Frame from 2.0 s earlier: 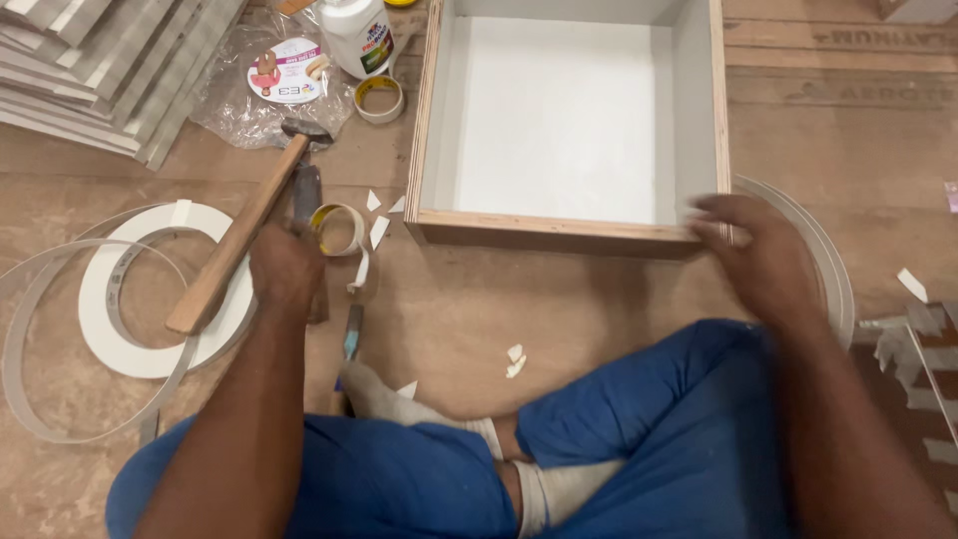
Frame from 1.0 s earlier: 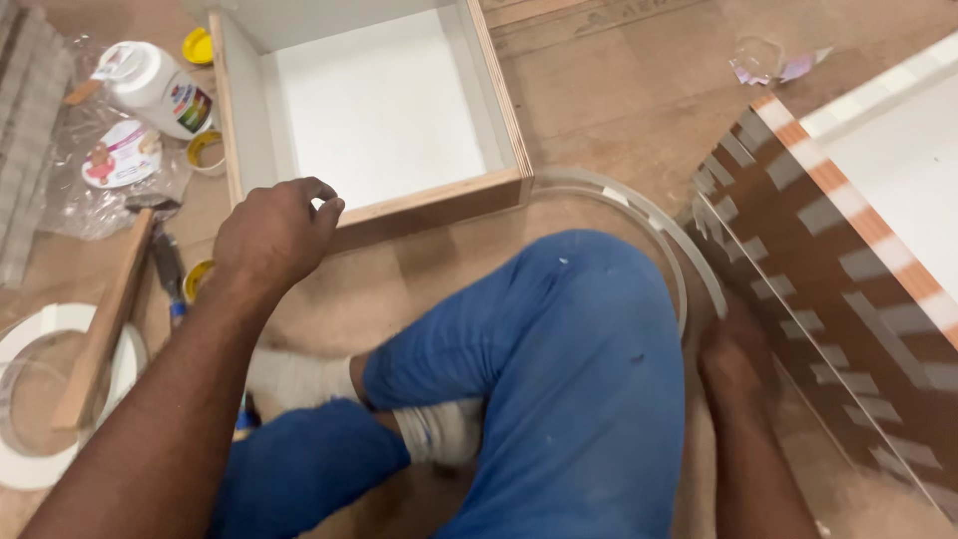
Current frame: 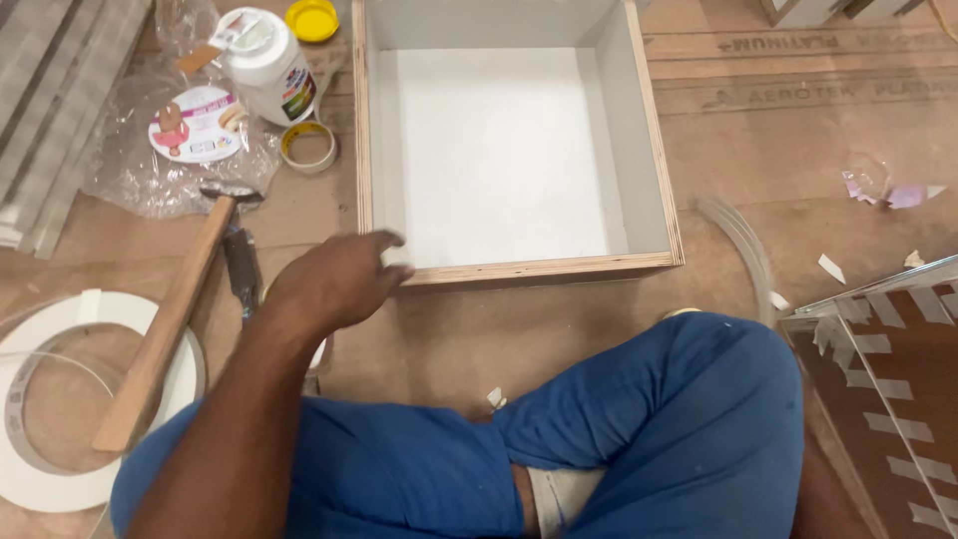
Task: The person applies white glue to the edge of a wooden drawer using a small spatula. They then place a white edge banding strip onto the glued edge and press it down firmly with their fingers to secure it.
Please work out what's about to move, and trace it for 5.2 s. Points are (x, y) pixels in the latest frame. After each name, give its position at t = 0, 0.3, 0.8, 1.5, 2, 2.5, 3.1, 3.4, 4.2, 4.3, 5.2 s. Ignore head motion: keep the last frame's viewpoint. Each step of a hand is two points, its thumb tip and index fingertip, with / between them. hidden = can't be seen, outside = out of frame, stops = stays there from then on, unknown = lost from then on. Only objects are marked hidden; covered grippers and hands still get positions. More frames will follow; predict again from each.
small flat glue spatula: (211, 51) (211, 51) (206, 45) (209, 53) (211, 57) (214, 81) (309, 45) (350, 44) (350, 69) (351, 77) (349, 39)
left hand: (404, 275)/(392, 249) (399, 263)/(389, 247) (196, 49)/(182, 26) (224, 22)/(227, 20) (192, 59)/(197, 59) (188, 88)/(200, 91) (293, 72)/(295, 64) (326, 47)/(330, 54) (327, 77)/(331, 63) (327, 86)/(332, 72) (328, 43)/(330, 31)
right hand: (758, 355)/(771, 348) (696, 287)/(705, 277) (476, 240)/(484, 221) (471, 243)/(497, 247) (489, 289)/(484, 271) (475, 277)/(492, 258) (483, 241)/(513, 252) (489, 240)/(520, 257) stops

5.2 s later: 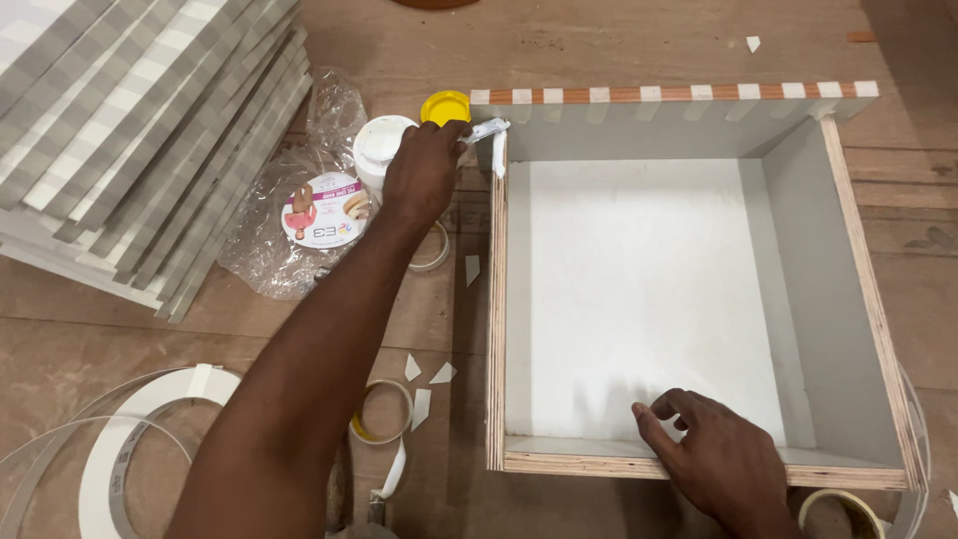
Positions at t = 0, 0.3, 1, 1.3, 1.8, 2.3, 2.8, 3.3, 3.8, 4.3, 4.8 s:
small flat glue spatula: (482, 132) (476, 127) (480, 124) (496, 129) (492, 133) (494, 134) (492, 123) (479, 148) (483, 132) (493, 131) (470, 175)
left hand: (462, 146)/(466, 131) (451, 142)/(458, 124) (453, 129)/(463, 117) (467, 137)/(479, 124) (466, 145)/(475, 129) (467, 142)/(476, 128) (461, 143)/(473, 127) (448, 168)/(462, 146) (457, 151)/(465, 131) (464, 142)/(474, 128) (441, 186)/(453, 165)

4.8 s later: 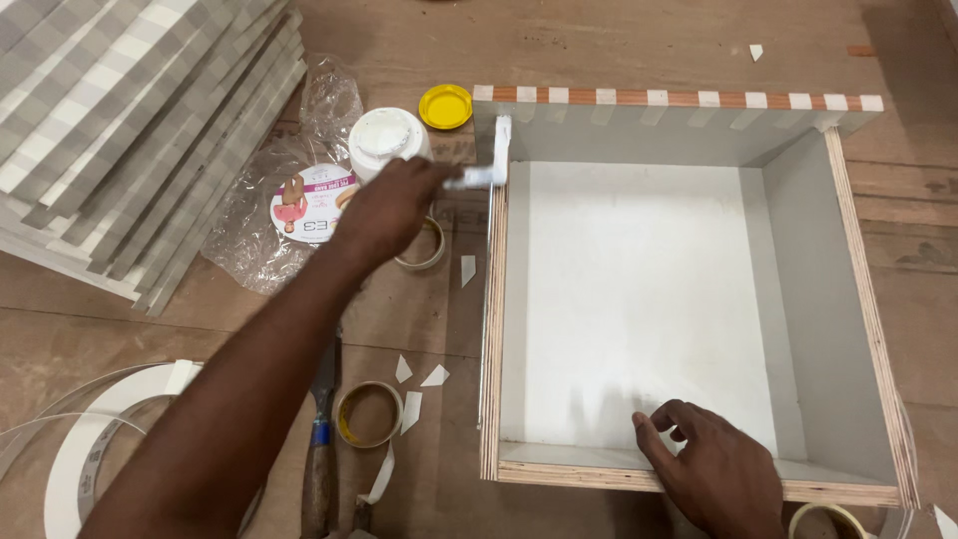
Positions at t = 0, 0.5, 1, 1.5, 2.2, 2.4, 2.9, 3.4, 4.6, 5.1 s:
small flat glue spatula: (473, 178) (503, 151) (472, 194) (493, 148) (481, 173) (490, 155) (476, 219) (493, 184) (497, 273) (473, 285)
left hand: (443, 187)/(456, 166) (462, 159)/(482, 147) (432, 210)/(456, 182) (454, 159)/(476, 144) (443, 193)/(460, 168) (452, 169)/(471, 154) (453, 241)/(466, 217) (460, 191)/(478, 177) (461, 271)/(476, 258) (440, 295)/(454, 275)

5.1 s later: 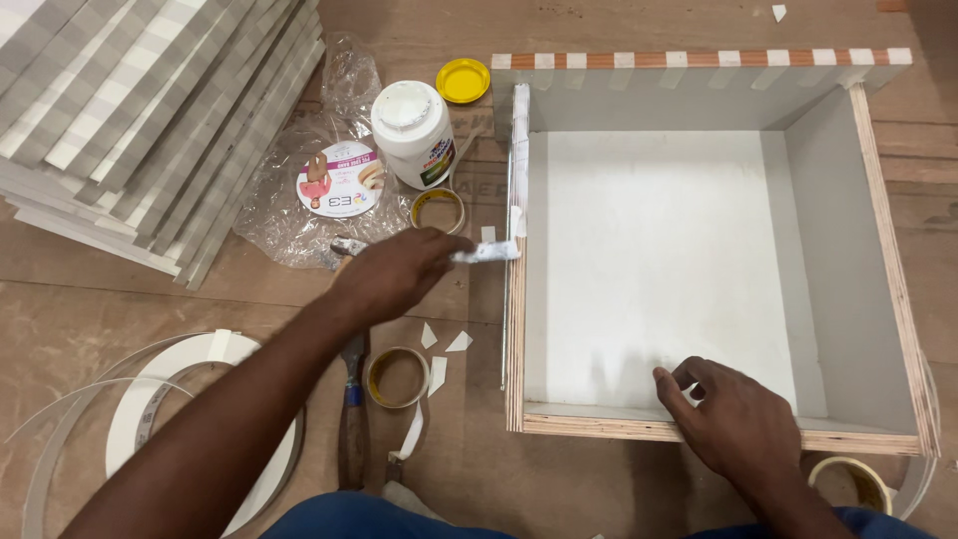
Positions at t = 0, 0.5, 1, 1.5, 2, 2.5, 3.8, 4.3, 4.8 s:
small flat glue spatula: (486, 253) (502, 261) (486, 292) (507, 286) (498, 317) (496, 290) (495, 409) (487, 432) (488, 451)
left hand: (455, 263)/(468, 244) (467, 263)/(480, 250) (448, 311)/(463, 286) (465, 294)/(482, 281) (468, 337)/(483, 313) (456, 312)/(471, 293) (451, 417)/(475, 400) (444, 438)/(464, 421) (446, 454)/(467, 435)

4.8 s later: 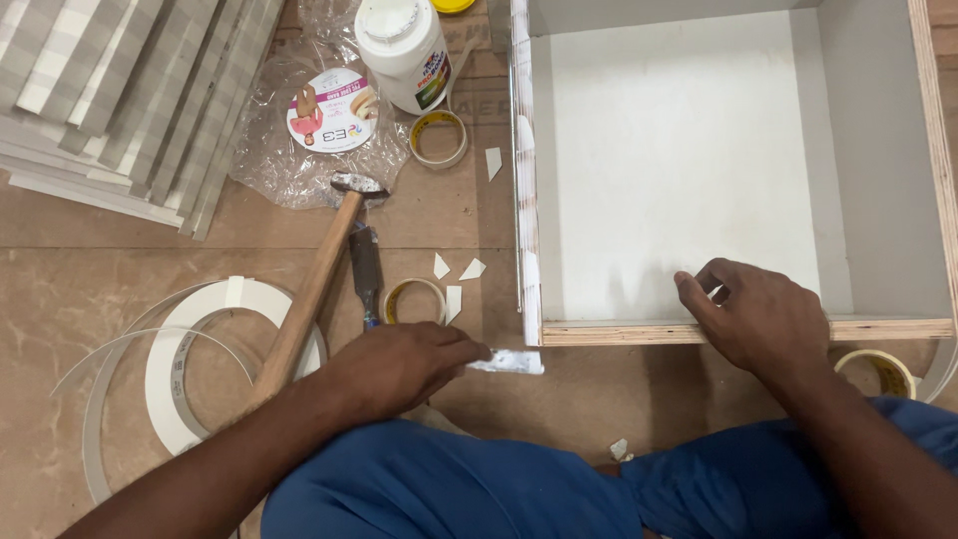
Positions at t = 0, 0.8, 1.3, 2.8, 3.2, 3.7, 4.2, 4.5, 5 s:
small flat glue spatula: (507, 361) (514, 361) (513, 337) (511, 302) (478, 147) (482, 16) outside outside (523, 125)
left hand: (465, 368)/(485, 349) (471, 369)/(490, 351) (466, 355)/(487, 336) (453, 314)/(483, 292) (432, 181)/(456, 151) (445, 42)/(469, 14) (464, 23)/outside (444, 25)/outside (454, 143)/(498, 120)

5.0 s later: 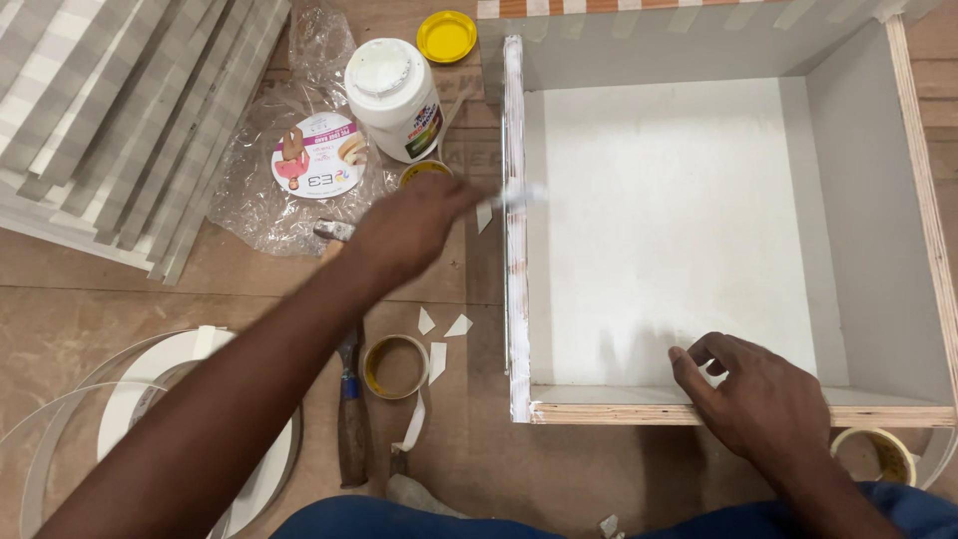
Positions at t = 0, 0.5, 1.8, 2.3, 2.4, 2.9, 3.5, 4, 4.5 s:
small flat glue spatula: (515, 196) (508, 116) (509, 181) (505, 149) (502, 152) (507, 260) (510, 296) (485, 366) (486, 400)
left hand: (443, 211)/(489, 188) (477, 155)/(489, 121) (466, 208)/(487, 181) (451, 165)/(477, 142) (458, 163)/(483, 148) (447, 283)/(474, 258) (453, 311)/(488, 286) (427, 381)/(459, 358) (405, 405)/(463, 385)

